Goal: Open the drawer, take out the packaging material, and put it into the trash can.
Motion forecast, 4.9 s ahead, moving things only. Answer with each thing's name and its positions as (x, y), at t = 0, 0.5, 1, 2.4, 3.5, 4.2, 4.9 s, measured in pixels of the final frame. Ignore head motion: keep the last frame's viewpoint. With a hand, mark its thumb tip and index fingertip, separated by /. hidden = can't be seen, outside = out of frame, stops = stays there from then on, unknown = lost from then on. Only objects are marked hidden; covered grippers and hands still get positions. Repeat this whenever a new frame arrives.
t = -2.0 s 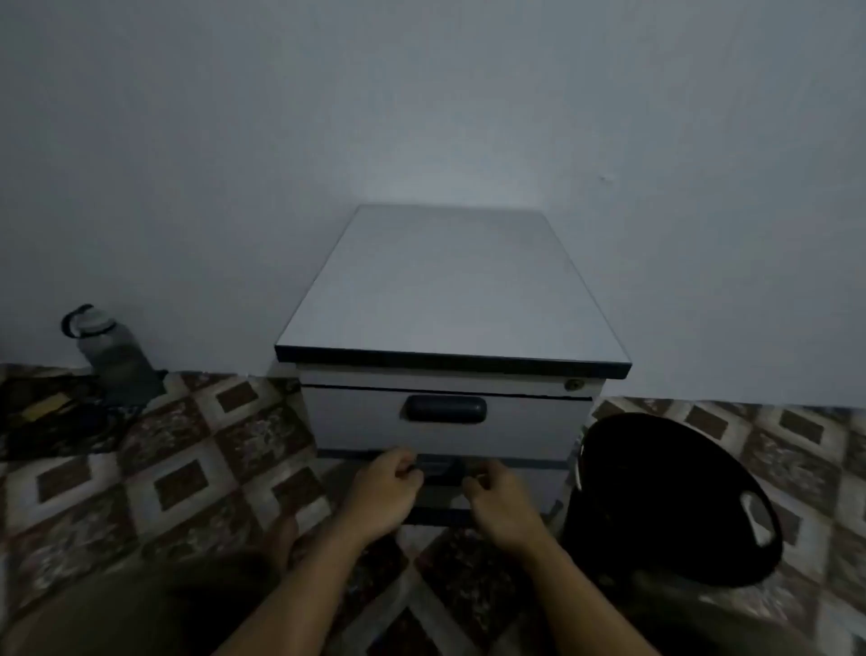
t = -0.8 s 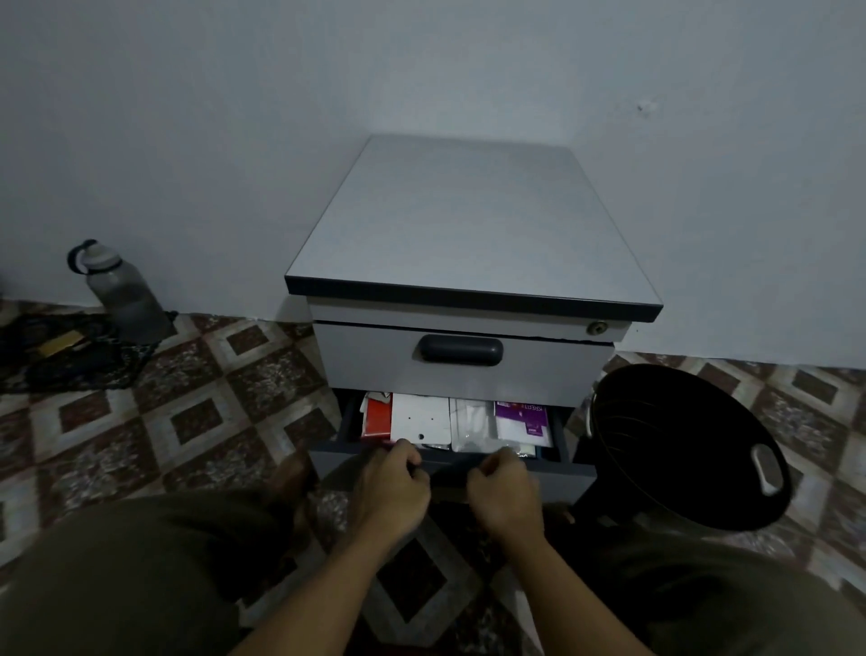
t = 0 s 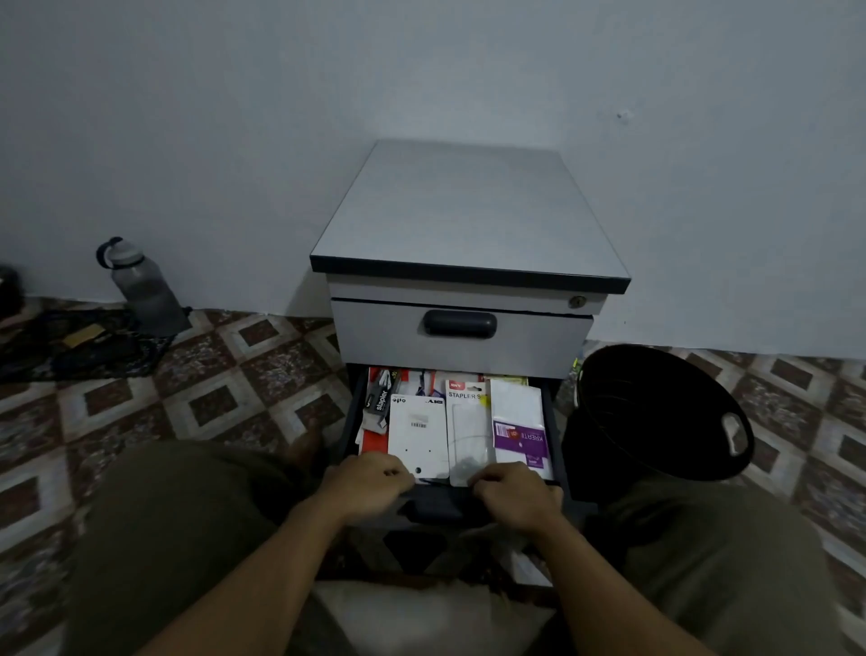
lower cabinet drawer: (448, 457) (445, 479) stops
packaging bunch with white and purple card: (453, 427) (453, 427) (453, 427) (454, 463) (452, 459) (459, 452) (575, 398)
left hand: (412, 474)/(410, 490) (403, 521)/(401, 532) (399, 478)/(395, 494) (437, 474)/(408, 410) (451, 462)/(441, 408) (457, 451)/(448, 399) (577, 395)/(570, 348)
right hand: (477, 485)/(466, 496) (475, 525)/(472, 543) (478, 497)/(472, 494) (470, 457)/(502, 419) (454, 460)/(469, 418) (464, 449)/(482, 406) (582, 395)/(595, 357)

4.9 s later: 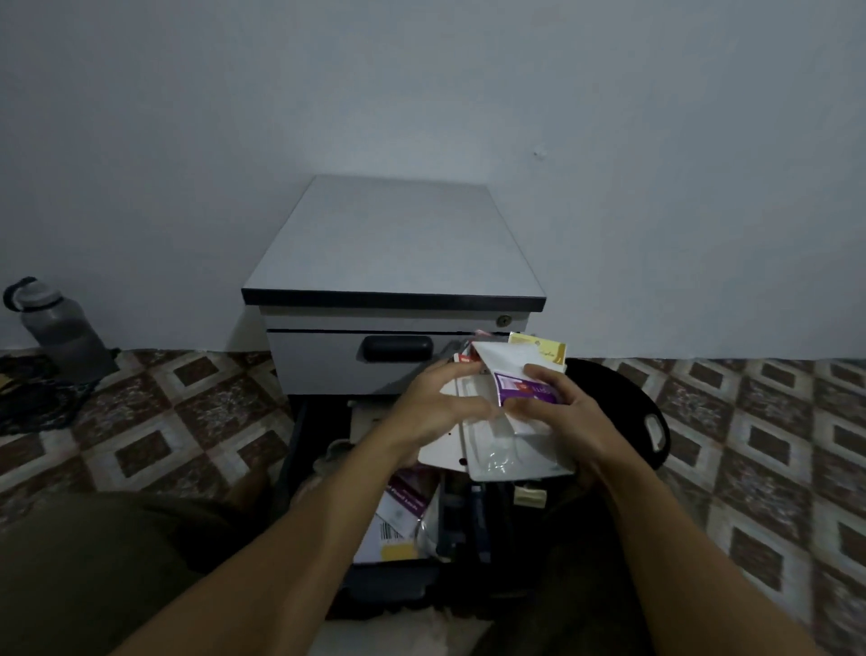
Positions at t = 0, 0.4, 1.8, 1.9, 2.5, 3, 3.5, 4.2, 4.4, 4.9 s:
packaging bunch with white and purple card: (503, 410) (597, 386) (560, 449) stops
packaging bunch with red stationery packet: (392, 500) (392, 500) (392, 500) (392, 500) (392, 500) (385, 432) (382, 448) stops
left hand: (500, 406)/(494, 363) (599, 381)/(589, 348) (544, 388)/(543, 376) (515, 390)/(514, 379) (352, 428)/(349, 410) (379, 442)/(376, 420) (377, 473)/(380, 449) (371, 435)/(367, 414) (379, 426)/(370, 408) (387, 421)/(387, 423)
right hand: (506, 406)/(518, 370) (607, 379)/(610, 355) (569, 382)/(570, 371) (547, 386)/(544, 377) (408, 435)/(422, 415) (389, 440)/(407, 415) (404, 479)/(409, 454) (415, 448)/(422, 424) (428, 432)/(439, 407) (428, 420)/(454, 412)

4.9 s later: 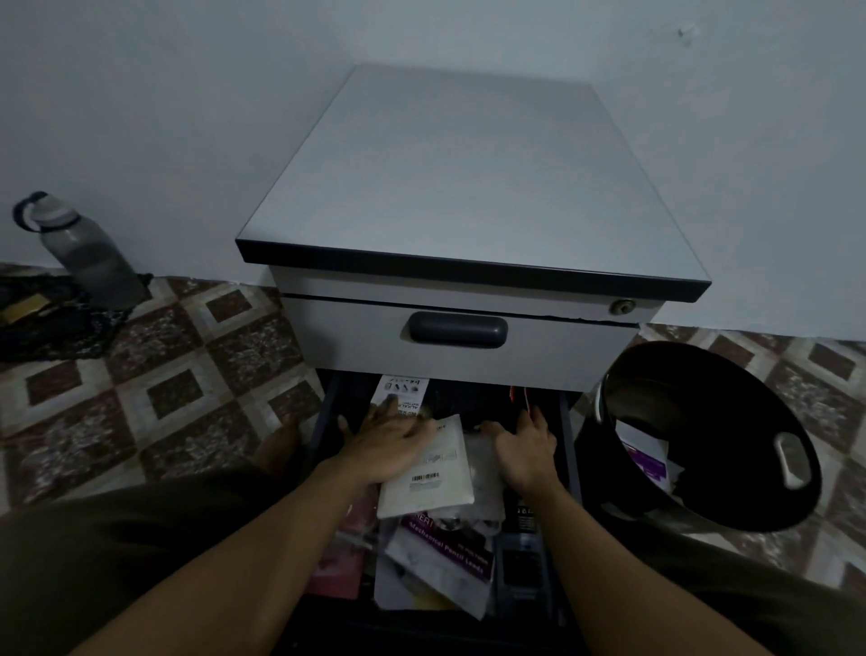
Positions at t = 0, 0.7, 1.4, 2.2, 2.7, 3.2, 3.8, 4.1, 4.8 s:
packaging bunch with red stationery packet: (433, 480) (447, 486) (437, 500) (436, 513) (446, 523) (451, 526) (438, 530) (444, 534) (448, 529)
left hand: (435, 416)/(433, 410) (439, 498)/(434, 506) (421, 483)/(425, 496) (424, 515)/(419, 478) (404, 490)/(416, 466) (384, 523)/(395, 485) (387, 515)/(388, 479) (406, 520)/(402, 490) (425, 520)/(435, 519)
right hand: (486, 418)/(518, 404) (477, 492)/(468, 494) (458, 477)/(463, 468) (449, 507)/(478, 460) (451, 511)/(478, 449) (447, 509)/(474, 445) (443, 520)/(467, 463) (448, 528)/(471, 470) (452, 514)/(478, 459)

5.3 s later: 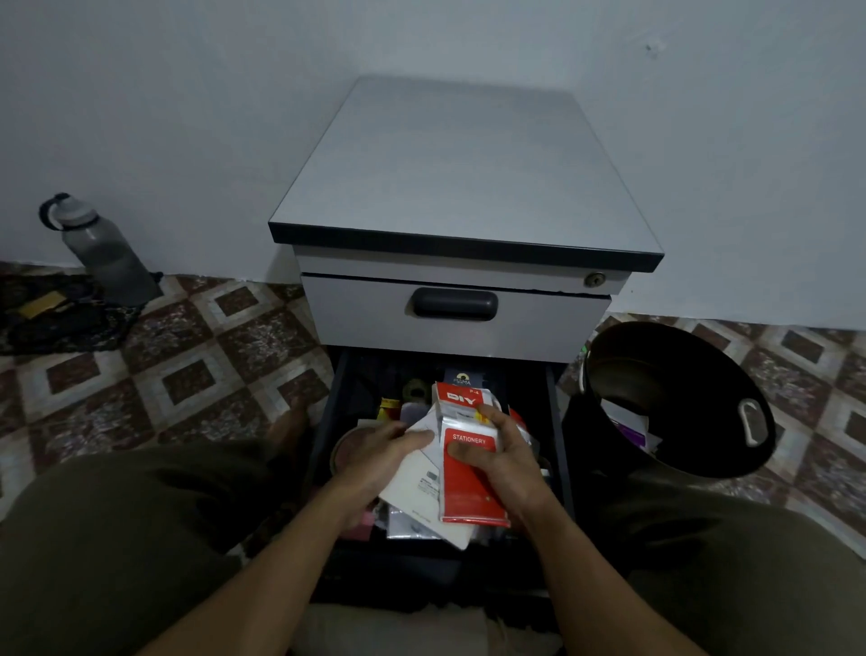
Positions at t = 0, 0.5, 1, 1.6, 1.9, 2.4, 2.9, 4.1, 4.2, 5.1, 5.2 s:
packaging bunch with red stationery packet: (445, 469) (427, 472) (412, 471) (402, 474) (428, 471) (440, 460) (451, 461) (454, 465) (455, 465) (468, 446) (462, 450)
left hand: (432, 439)/(431, 437) (433, 466)/(416, 397) (412, 468)/(416, 420) (407, 470)/(406, 419) (428, 470)/(425, 422) (439, 460)/(434, 412) (448, 454)/(439, 411) (387, 402)/(399, 397) (379, 403)/(389, 387) (345, 432)/(363, 418) (370, 444)/(382, 421)
right hand: (450, 449)/(475, 408) (441, 459)/(452, 409) (424, 452)/(435, 408) (424, 455)/(431, 420) (436, 453)/(444, 418) (441, 441)/(460, 402) (454, 451)/(457, 408) (455, 454)/(458, 420) (454, 454)/(458, 421) (475, 436)/(474, 411) (469, 440)/(467, 414)

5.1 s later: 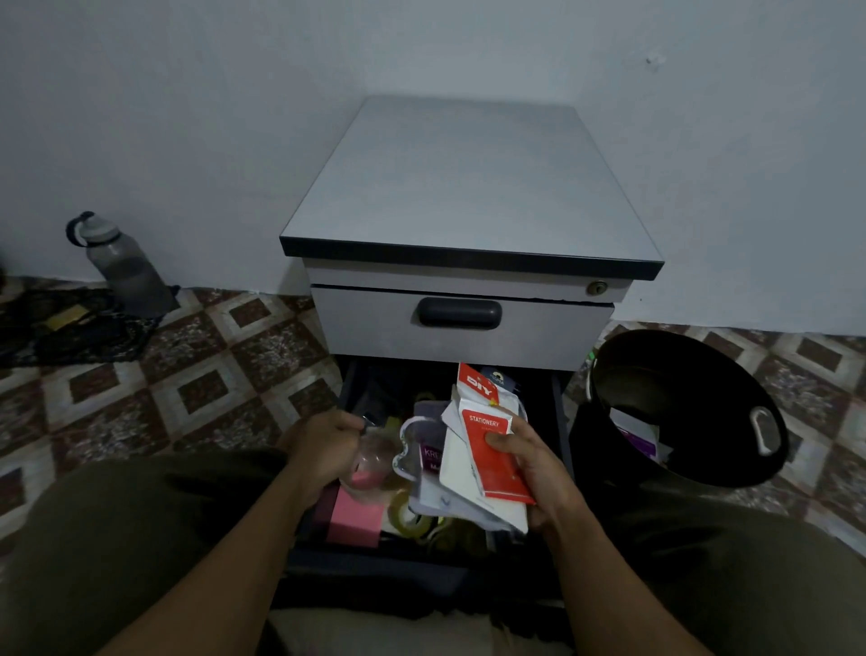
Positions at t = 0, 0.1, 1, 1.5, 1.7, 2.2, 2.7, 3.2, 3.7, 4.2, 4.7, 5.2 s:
packaging bunch with red stationery packet: (474, 453) (467, 457) (440, 480) (430, 470) (432, 469) (416, 466) (413, 463) (419, 465) (421, 466) (417, 464) (409, 467) (407, 466)
narrow black, white and blue packets: (528, 453) (528, 453) (528, 453) (528, 453) (528, 453) (510, 473) (516, 468) (520, 451) (528, 435) (466, 443) (454, 442) (457, 440)
left hand: (353, 439)/(371, 425) (377, 451)/(389, 429) (443, 475)/(441, 424) (432, 468)/(433, 415) (436, 465)/(434, 412) (418, 464)/(417, 410) (407, 459)/(412, 409) (408, 466)/(415, 415) (409, 466)/(415, 415) (407, 465)/(416, 416) (403, 465)/(414, 416) (402, 462)/(412, 409)
right hand: (480, 443)/(479, 418) (473, 446)/(472, 421) (440, 458)/(441, 421) (449, 442)/(467, 404) (451, 445)/(444, 418) (480, 427)/(485, 422) (501, 471)/(517, 452) (485, 486)/(527, 444) (534, 447)/(534, 427) (466, 458)/(460, 415) (429, 451)/(440, 416) (429, 451)/(458, 393)

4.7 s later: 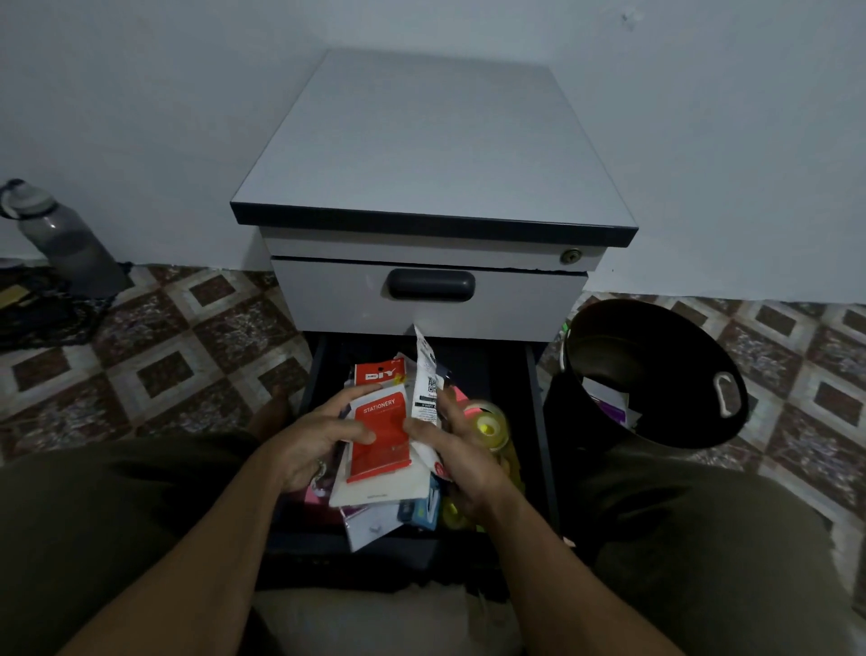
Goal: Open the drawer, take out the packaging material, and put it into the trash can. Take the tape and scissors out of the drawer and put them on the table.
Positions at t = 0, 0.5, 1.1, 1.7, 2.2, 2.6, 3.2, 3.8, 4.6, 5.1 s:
packaging bunch with red stationery packet: (383, 444) (380, 444) (440, 411) (739, 384) (748, 366) (670, 362) (632, 390) (624, 395) stops
narrow black, white and blue packets: (428, 417) (431, 415) (483, 385) (776, 353) (777, 346) (692, 349) (656, 385) (667, 399) stops
left hand: (377, 442)/(387, 393) (375, 440)/(384, 385) (425, 400)/(433, 338) (699, 363)/(688, 304) (721, 354)/(721, 316) (658, 353)/(657, 328) (640, 361)/(626, 364) (589, 338)/(587, 334) (374, 406)/(381, 402) (397, 473)/(396, 438)
right hand: (402, 427)/(414, 392) (402, 428)/(431, 367) (458, 400)/(470, 330) (753, 364)/(745, 300) (760, 356)/(766, 313) (677, 359)/(686, 335) (665, 374)/(670, 360) (648, 348)/(644, 328) (453, 407)/(447, 387) (446, 477)/(446, 447)

